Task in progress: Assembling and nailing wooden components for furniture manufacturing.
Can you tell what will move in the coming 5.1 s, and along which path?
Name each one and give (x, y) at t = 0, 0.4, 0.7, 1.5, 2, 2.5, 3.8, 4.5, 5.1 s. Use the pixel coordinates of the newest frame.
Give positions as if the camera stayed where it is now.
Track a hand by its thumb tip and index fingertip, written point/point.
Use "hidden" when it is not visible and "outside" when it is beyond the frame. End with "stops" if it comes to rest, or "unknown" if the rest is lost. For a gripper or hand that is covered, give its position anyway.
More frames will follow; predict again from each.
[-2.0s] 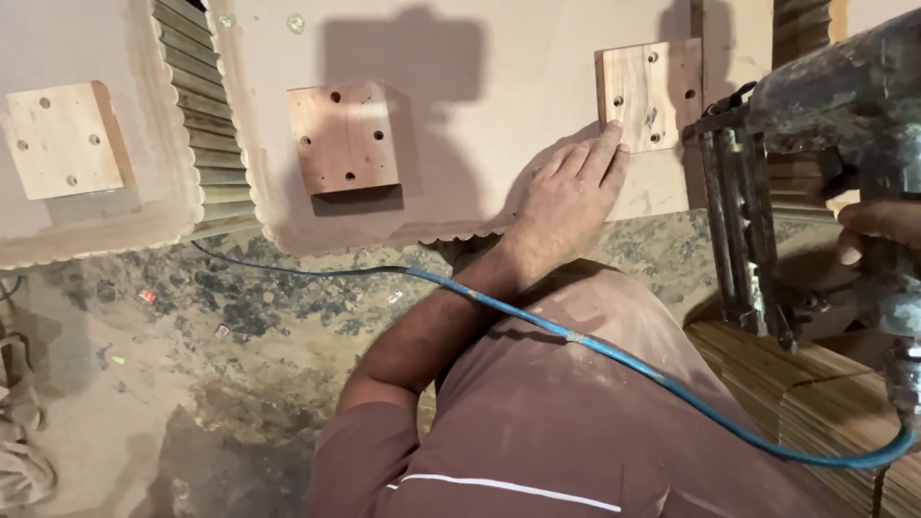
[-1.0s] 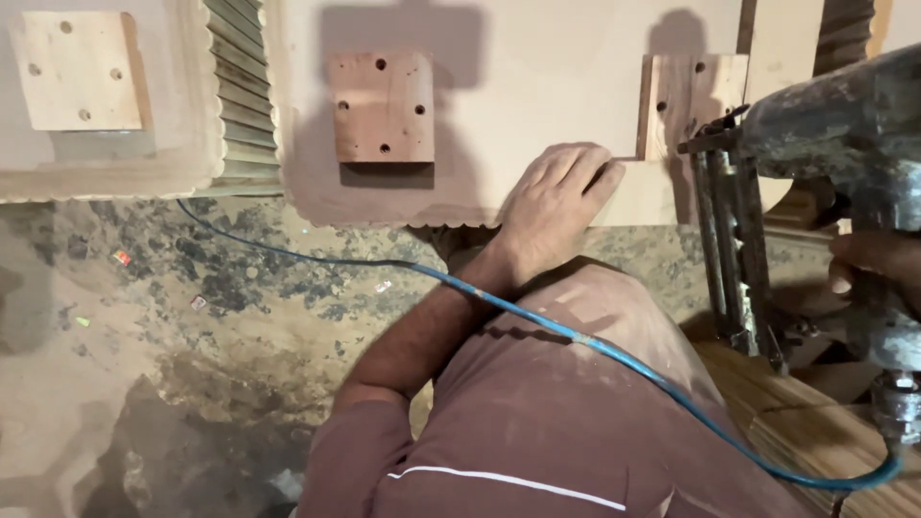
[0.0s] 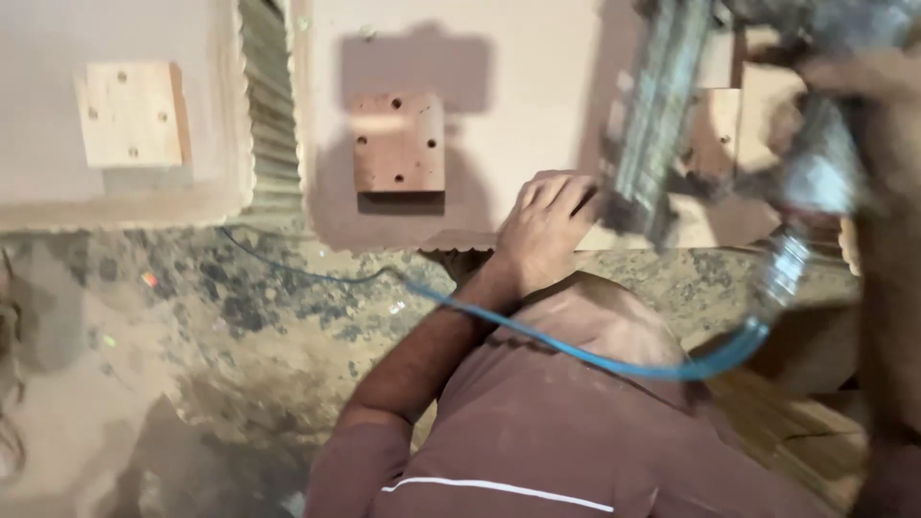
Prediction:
pneumatic nail gun with red cap and blue hose: (755, 50) outside outside (381, 138) stops
L-shaped MDF corner template: (741, 219) (741, 219) (741, 219) (693, 304) (747, 248) (731, 236) (720, 252) (624, 237) (618, 231)
left hand: (578, 238)/(599, 194) (591, 267)/(606, 200) (597, 269)/(607, 204) (641, 335)/(693, 235) (737, 188)/(728, 141) (725, 197)/(698, 139) (718, 186)/(670, 117) (594, 126)/(556, 77) (584, 113)/(564, 110)
right hand: (810, 49)/(775, 35) outside (643, 51)/(643, 28) (724, 268)/(694, 258) (788, 266)/(783, 255) (818, 292)/(865, 266) (830, 285)/(846, 226) (733, 272)/(741, 221) (720, 267)/(736, 211)

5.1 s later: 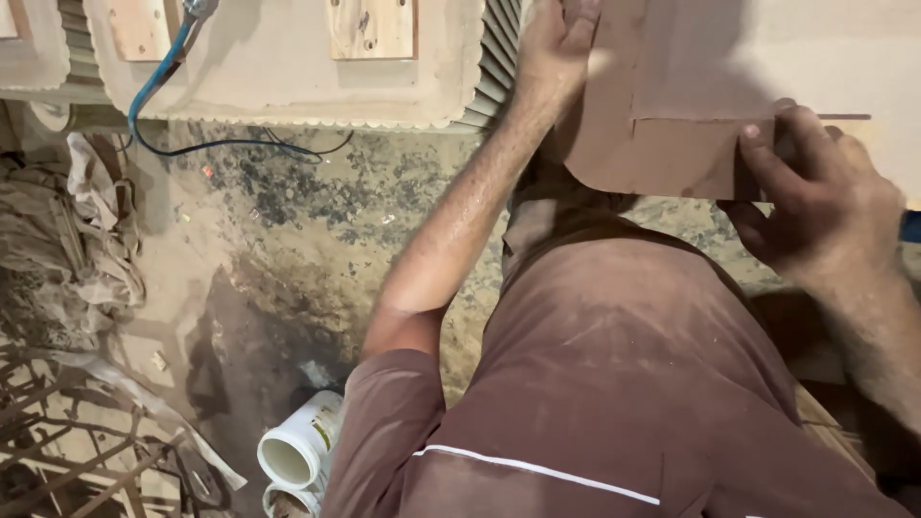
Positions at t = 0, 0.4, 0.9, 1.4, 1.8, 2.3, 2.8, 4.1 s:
square wooden block with four holes: hidden hidden hidden (768, 65) (716, 65) (713, 63) (689, 78) (724, 67)
left hand: (599, 6)/(581, 4) (598, 5)/outside (595, 8)/outside (601, 13)/outside (594, 14)/outside (598, 17)/outside (643, 55)/outside (664, 50)/outside
right hand: (729, 208)/(753, 136) (811, 161)/(873, 71) outside (709, 34)/outside (648, 27)/(733, 36) (682, 81)/outside (740, 147)/(810, 28) (767, 123)/(813, 65)

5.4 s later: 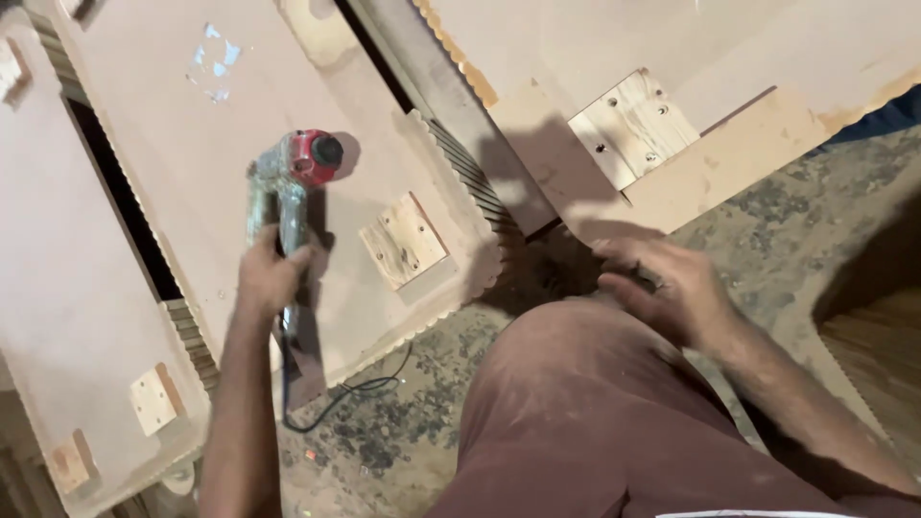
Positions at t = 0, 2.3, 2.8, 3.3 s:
left hand: (319, 254)/(298, 239) (512, 202)/(493, 185) (482, 169)/(414, 152) (487, 163)/(437, 147)

